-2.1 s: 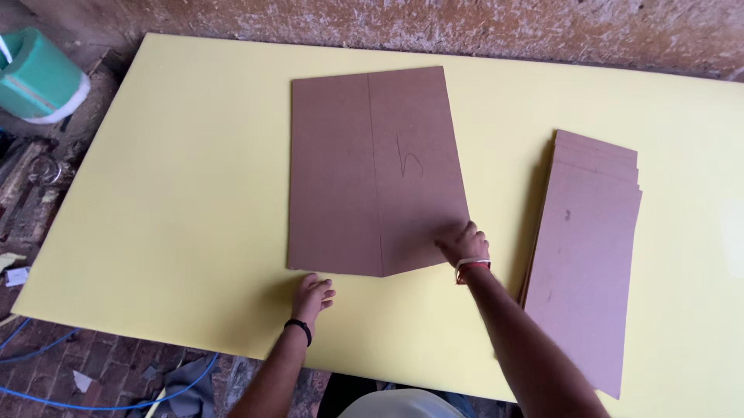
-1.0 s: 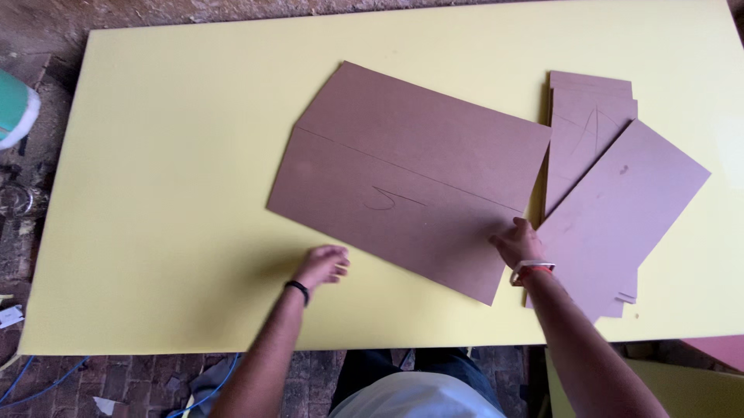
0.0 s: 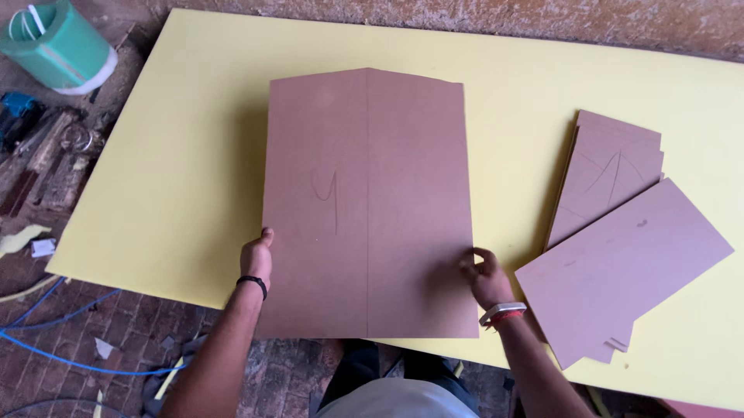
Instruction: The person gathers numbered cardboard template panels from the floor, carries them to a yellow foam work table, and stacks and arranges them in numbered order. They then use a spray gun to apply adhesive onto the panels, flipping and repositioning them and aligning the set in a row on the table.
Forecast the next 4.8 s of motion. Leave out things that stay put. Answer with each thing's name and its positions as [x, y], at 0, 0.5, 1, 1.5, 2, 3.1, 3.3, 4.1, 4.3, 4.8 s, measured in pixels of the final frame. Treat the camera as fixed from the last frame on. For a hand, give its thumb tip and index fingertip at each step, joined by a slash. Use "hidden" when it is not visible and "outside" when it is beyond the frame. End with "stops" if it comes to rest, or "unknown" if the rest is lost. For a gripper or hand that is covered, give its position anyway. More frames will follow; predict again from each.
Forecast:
large peaked cardboard panel marked 4: [367, 203] [406, 183] [597, 254] [586, 253] [551, 255] [366, 199] [369, 208] [422, 225] stops
cardboard panel marked 7: [622, 269] [622, 269] [622, 269] [622, 269] [622, 269] [622, 269] [622, 269] [640, 268] [690, 260] [515, 220]
left hand: [268, 228]/[266, 232] [333, 229]/[390, 168] [425, 305]/[435, 296] [396, 278]/[405, 276] [425, 296]/[427, 290] [284, 201]/[282, 204] [294, 216]/[293, 218] [382, 265]/[380, 252] [463, 284]/[460, 271] [458, 265]/[455, 264]
right hand: [458, 270]/[476, 253] [437, 265]/[444, 236] outside outside/[741, 385] [632, 385]/[632, 383] [423, 257]/[464, 240] [437, 276]/[479, 269] [564, 335]/[558, 341] [572, 325]/[576, 322] [529, 322]/[534, 309]

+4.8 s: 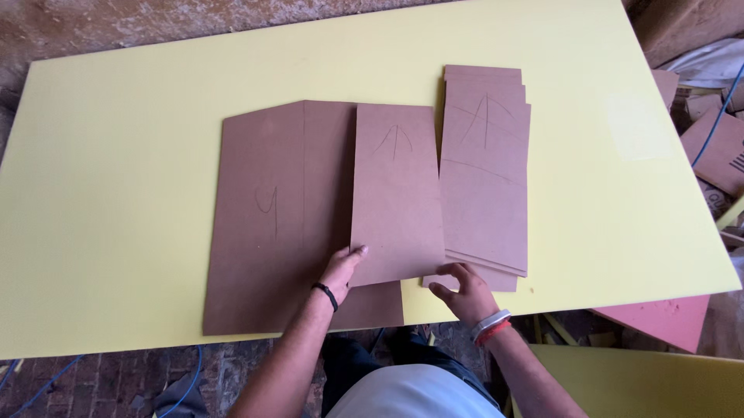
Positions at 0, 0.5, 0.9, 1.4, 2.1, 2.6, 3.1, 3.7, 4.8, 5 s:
cardboard panel marked 7: [396, 192] [312, 170] [267, 191] [242, 254] [299, 216] [302, 230] stops
cardboard panel marked 1: [485, 174] [485, 174] [485, 174] [485, 174] [491, 174] [495, 172] [403, 155] [267, 203] [300, 211] [303, 209]
cardboard panel marked 2: hidden hidden hidden hidden hidden hidden [493, 159] [493, 159] [491, 175] [493, 172]
left hand: [366, 249]/[368, 248] [278, 243]/[281, 242] [259, 266]/[265, 243] [195, 285]/[184, 278] [325, 258]/[287, 226] [321, 256]/[290, 226] [266, 223]/[264, 214] [211, 284]/[212, 272] [272, 288]/[268, 277] [270, 285]/[270, 277]
right hand: [431, 284]/[437, 270] [418, 282]/[425, 273] [394, 289]/[402, 278] [381, 275]/[390, 265] [499, 244]/[540, 245] [525, 242]/[533, 241] [478, 213]/[475, 195] [325, 137]/[321, 127] [488, 245]/[540, 249] [505, 256]/[535, 263]

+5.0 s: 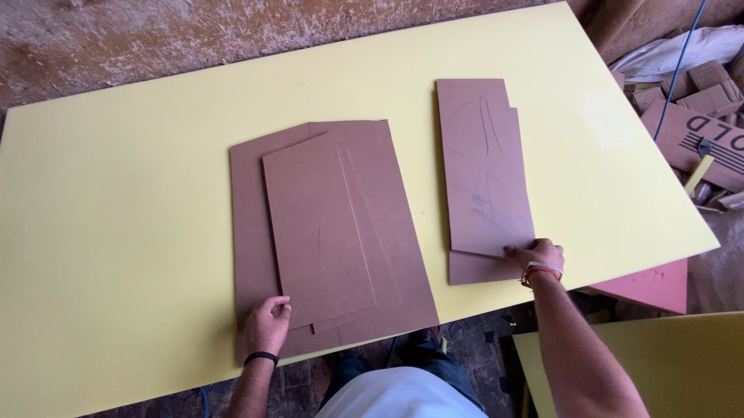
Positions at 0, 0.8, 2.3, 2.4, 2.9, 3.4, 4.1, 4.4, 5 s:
cardboard panel marked 2: [486, 174] [426, 184] [304, 196] stops
cardboard panel marked 3: hidden [491, 175] [357, 215] [341, 221] [340, 223] [360, 213] [360, 213] [360, 213] [338, 215]
cardboard panel marked 6: [479, 269] [479, 269] [479, 269] [479, 269] [479, 187] [483, 178] [469, 142] [452, 206] [440, 205]
left hand: [288, 307]/[286, 299] [366, 246]/[373, 236] [310, 267]/[311, 270] [295, 284]/[298, 287] [299, 286]/[289, 279] [332, 275]/[318, 254] [431, 130]/[402, 110] [370, 218]/[356, 203] [329, 293]/[298, 272]
right hand: [505, 249]/[531, 252] [417, 280]/[425, 276] [442, 259]/[446, 248] [479, 256]/[504, 242] [501, 243]/[506, 240] [515, 219]/[510, 226] [476, 202]/[473, 197] [484, 215]/[492, 201] [470, 219]/[482, 206]

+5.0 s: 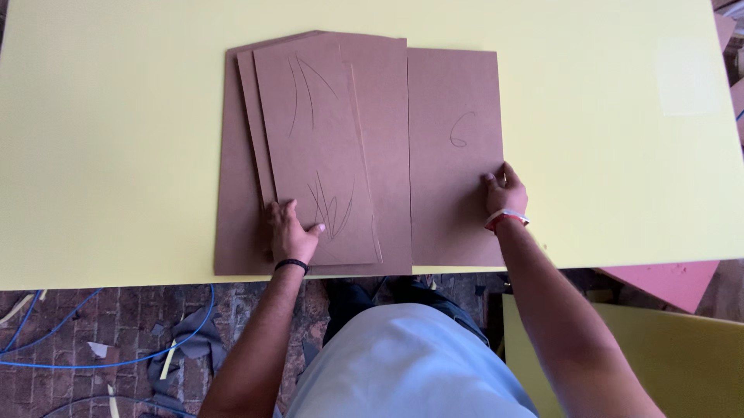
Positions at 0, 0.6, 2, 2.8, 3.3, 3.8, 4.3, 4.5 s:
large peaked cardboard panel marked 4: [387, 157] [387, 157] [387, 157] [387, 157] [387, 157] [387, 157] [387, 157] [399, 142]
cardboard panel marked 3: [316, 151] [329, 138] [210, 120] [145, 170] [166, 172] [162, 164] stops
cardboard panel marked 6: [457, 153] [545, 151] stops
left hand: [322, 227]/[293, 200] [338, 219]/[313, 192] [196, 216]/[208, 211] [229, 244]/[233, 246] [248, 259]/[255, 268] [241, 247]/[248, 248] [220, 222]/[184, 211] [229, 224]/[181, 203]
right hand: [488, 175]/[505, 162] [553, 158]/[577, 137] [384, 70]/[381, 78] [332, 213]/[326, 203] [333, 215]/[326, 203] [331, 215]/[324, 203] [375, 192]/[382, 173] [426, 203]/[463, 193]

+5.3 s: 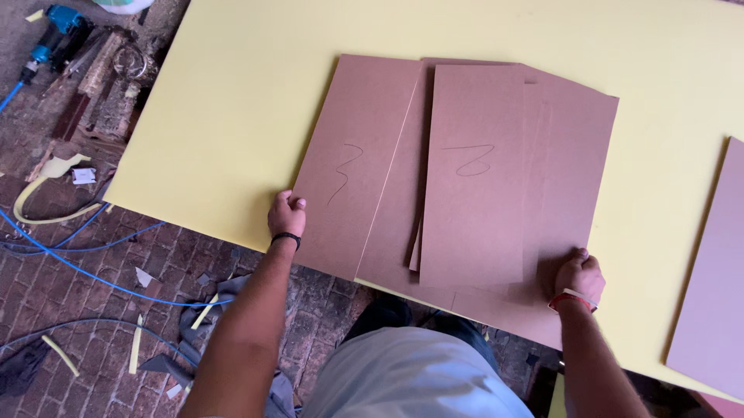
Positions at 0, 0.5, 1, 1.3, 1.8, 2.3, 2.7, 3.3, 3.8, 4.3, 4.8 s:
cardboard panel marked 1: hidden hidden hidden hidden hidden [485, 147] [485, 147] [485, 147] [485, 147] [473, 195] [456, 229]
cardboard panel marked 2: [474, 172] [474, 172] [474, 172] [474, 172] [467, 174] [427, 202] [431, 250] [280, 162] [278, 163] stops
left hand: [302, 199]/[288, 190] [303, 197]/[291, 186] [306, 203]/[293, 191] [333, 213]/[323, 188] [430, 251]/[434, 249] [477, 272]/[458, 232] [402, 241]/[373, 215] [233, 144]/[230, 157] [254, 163]/[254, 169] [349, 214]/[354, 199] [410, 241]/[419, 178]
right hand: [584, 250]/[578, 261] [588, 253]/[581, 266] [588, 252]/[585, 265] [520, 254]/[545, 248] [478, 244]/[462, 211] [514, 251]/[523, 230] [475, 282]/[479, 265] [427, 248]/[432, 233] [440, 259]/[446, 247] [490, 264]/[555, 252] [528, 251]/[554, 224]

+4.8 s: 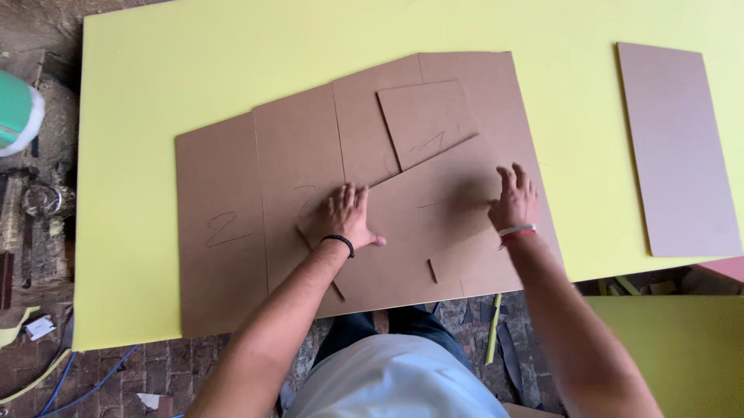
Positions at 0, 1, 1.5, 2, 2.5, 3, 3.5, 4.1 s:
cardboard panel marked 7: [428, 125] [428, 125] [428, 125] [428, 125] [428, 125] [451, 175] [533, 188] outside
cardboard panel marked 1: [413, 215] [203, 216] [139, 243] [160, 241] [139, 236] [139, 236] [139, 236] hidden
left hand: [383, 241]/[365, 180] [206, 193]/[168, 173] [126, 257]/[120, 256] [145, 257]/[135, 245] [294, 249]/[295, 230] [435, 259]/[422, 215] [472, 232]/[468, 208] [553, 222]/[548, 212]
right hand: [487, 202]/[497, 170] [300, 204]/[303, 201] [250, 263]/[253, 257] [321, 260]/[324, 258] [406, 282]/[411, 277] [478, 248]/[514, 221] [555, 241]/[550, 260] outside

